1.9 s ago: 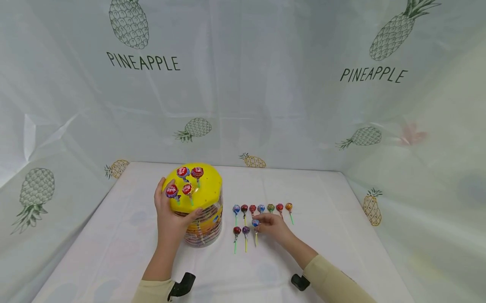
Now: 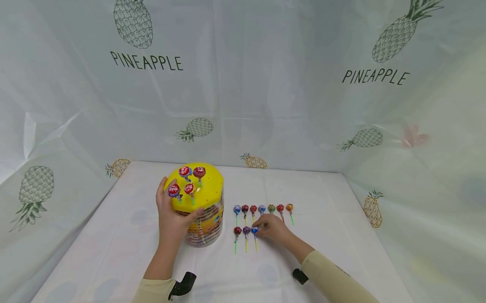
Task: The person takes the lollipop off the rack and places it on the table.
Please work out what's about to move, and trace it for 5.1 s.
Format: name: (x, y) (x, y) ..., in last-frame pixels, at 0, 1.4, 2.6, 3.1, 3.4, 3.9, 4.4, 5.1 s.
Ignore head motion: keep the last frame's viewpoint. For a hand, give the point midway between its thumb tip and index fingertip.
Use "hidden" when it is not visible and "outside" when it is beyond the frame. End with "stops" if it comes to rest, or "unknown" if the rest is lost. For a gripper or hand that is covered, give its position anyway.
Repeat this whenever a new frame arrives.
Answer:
dark red lollipop with green stick: (200, 174) (200, 174) (227, 177) (248, 192) (255, 199) (265, 211) (268, 222) (265, 228)
right hand: (255, 234) (212, 176) (226, 178) (248, 189) (256, 198) (264, 211) (268, 223) (266, 230)

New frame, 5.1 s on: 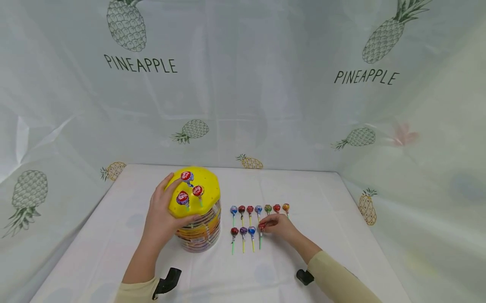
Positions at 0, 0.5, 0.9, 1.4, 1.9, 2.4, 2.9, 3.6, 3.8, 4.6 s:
right hand: (262, 230) (262, 231) (261, 232) (260, 231) (259, 232) (260, 230) (258, 205) (229, 193) (220, 192) (197, 195)

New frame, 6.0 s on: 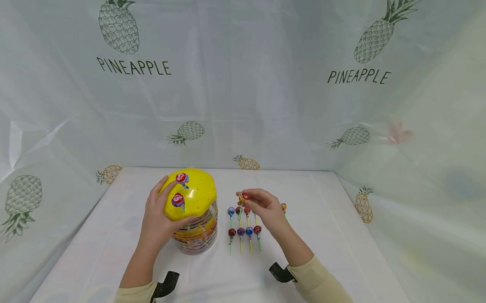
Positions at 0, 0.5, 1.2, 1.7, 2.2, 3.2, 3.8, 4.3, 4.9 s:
orange lollipop with green stick: (243, 198) (260, 210) (271, 226) (270, 230) stops
right hand: (244, 200) (262, 210) (272, 228) (269, 232) (269, 233) (262, 214) (233, 200) (205, 198) (183, 206)

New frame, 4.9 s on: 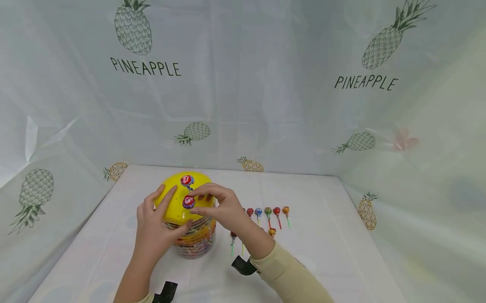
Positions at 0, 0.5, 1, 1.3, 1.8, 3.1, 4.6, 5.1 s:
purple lollipop with green stick: (189, 203) (194, 197) (221, 194) (240, 199) (265, 206) (285, 229) (282, 232) (285, 234)
right hand: (189, 205) (194, 199) (220, 197) (241, 199) (267, 208) (286, 232) (283, 235) (287, 226)

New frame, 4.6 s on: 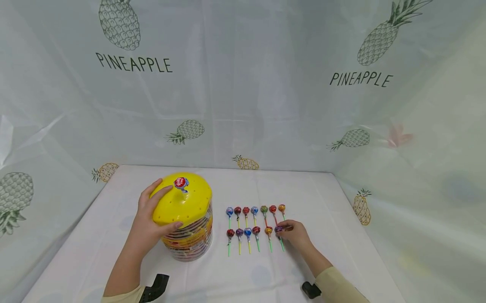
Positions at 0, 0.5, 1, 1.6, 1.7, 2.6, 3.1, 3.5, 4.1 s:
blue lollipop with yellow stick: (181, 183) (181, 183) (181, 183) (181, 183) (181, 183) (183, 187) (185, 184) (205, 175) (244, 189)
right hand: (279, 234) (283, 225) (258, 209) (215, 200) (207, 200) (184, 198) (184, 194) (203, 181) (243, 192)

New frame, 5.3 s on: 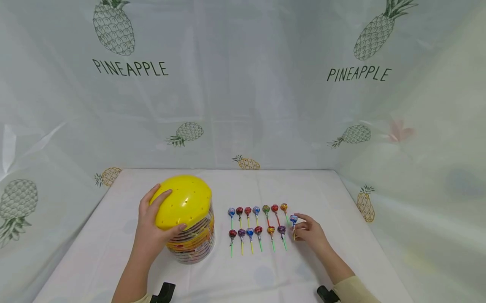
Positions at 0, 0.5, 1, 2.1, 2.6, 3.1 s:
lollipop jar with yellow rack lid: (186, 218) (186, 217) (186, 218) (189, 210) (192, 202) (194, 199)
blue lollipop with yellow stick: (294, 221) (292, 229) stops
left hand: (177, 209) (176, 209) (176, 209) (182, 197) (187, 187) (190, 182)
right hand: (297, 226) (296, 232) (295, 234) (297, 232) (297, 233) (295, 236)

